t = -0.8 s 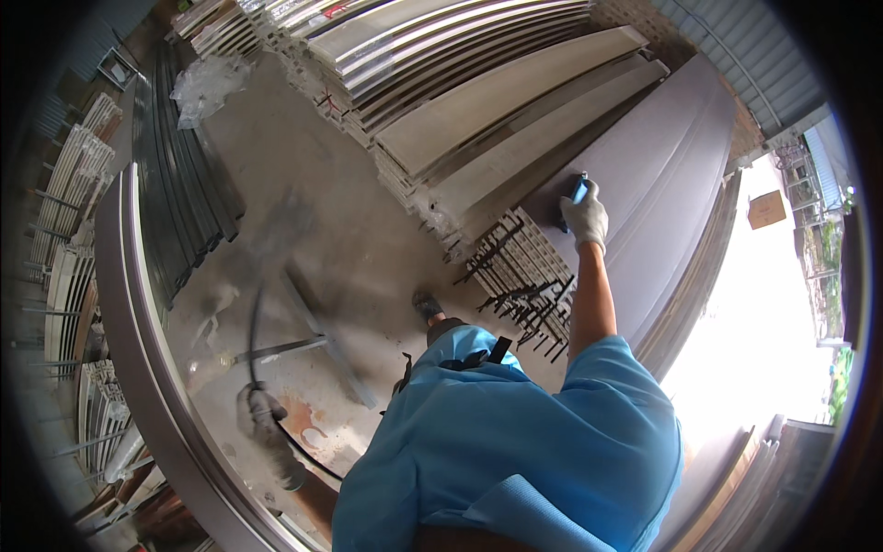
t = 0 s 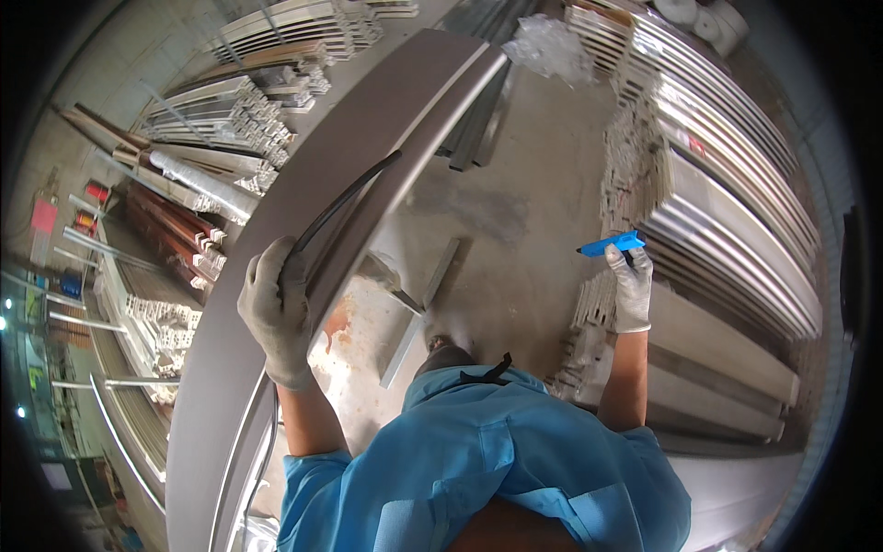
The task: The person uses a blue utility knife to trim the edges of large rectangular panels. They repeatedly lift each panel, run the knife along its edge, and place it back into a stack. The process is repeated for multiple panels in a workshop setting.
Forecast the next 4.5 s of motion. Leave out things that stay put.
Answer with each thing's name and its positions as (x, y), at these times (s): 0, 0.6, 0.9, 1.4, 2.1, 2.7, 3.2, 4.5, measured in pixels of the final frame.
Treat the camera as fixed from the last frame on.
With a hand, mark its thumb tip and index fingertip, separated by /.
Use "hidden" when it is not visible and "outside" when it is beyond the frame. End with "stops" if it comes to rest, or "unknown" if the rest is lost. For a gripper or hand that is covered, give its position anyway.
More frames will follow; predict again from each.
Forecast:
blue utility knife: (611, 244) (469, 113) (508, 59) (515, 50) (506, 55) (518, 57) (500, 55) (475, 93)
long black rubber strip: (315, 229) (364, 172) (426, 109) (422, 150) (378, 212) (481, 51) (434, 144) (418, 165)
left hand: (293, 258)/(293, 243) (344, 188)/(338, 169) (417, 118)/(411, 104) (467, 80)/(462, 80) (478, 62)/(477, 46) (482, 59)/(475, 51) (428, 162)/(418, 141) (414, 183)/(402, 180)
right hand: (610, 247)/(612, 240) (448, 117)/(433, 120) (487, 67)/(479, 69) (497, 49)/(495, 51) (489, 54)/(486, 53) (512, 57)/(514, 59) (505, 57)/(502, 48) (474, 99)/(478, 89)

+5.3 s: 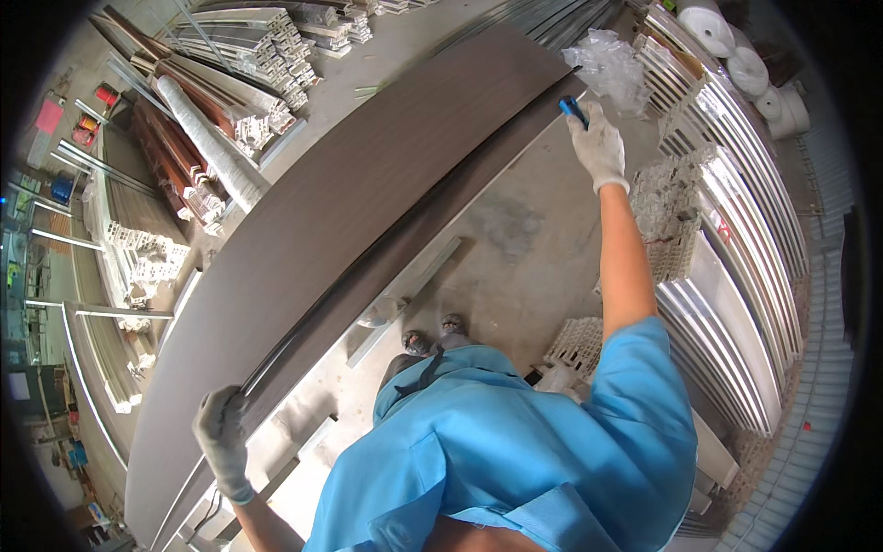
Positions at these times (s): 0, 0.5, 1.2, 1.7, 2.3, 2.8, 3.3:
blue utility knife: (574, 113) (575, 75) (394, 255) (388, 312) (458, 176) (298, 364) (227, 451)
long black rubber strip: (279, 353) (283, 356) (287, 358) (245, 421) (200, 447) (207, 464) (195, 473)
left hand: (241, 398)/(244, 393) (244, 397)/(242, 400) (276, 385)/(273, 378) (232, 445)/(232, 431) (184, 475)/(179, 473) (208, 484)/(199, 484) (195, 488)/(196, 480)
right hand: (570, 115)/(580, 104) (580, 80)/(582, 75) (393, 266)/(408, 252) (378, 322)/(393, 283) (463, 186)/(473, 169) (295, 372)/(309, 358) (230, 461)/(230, 444)

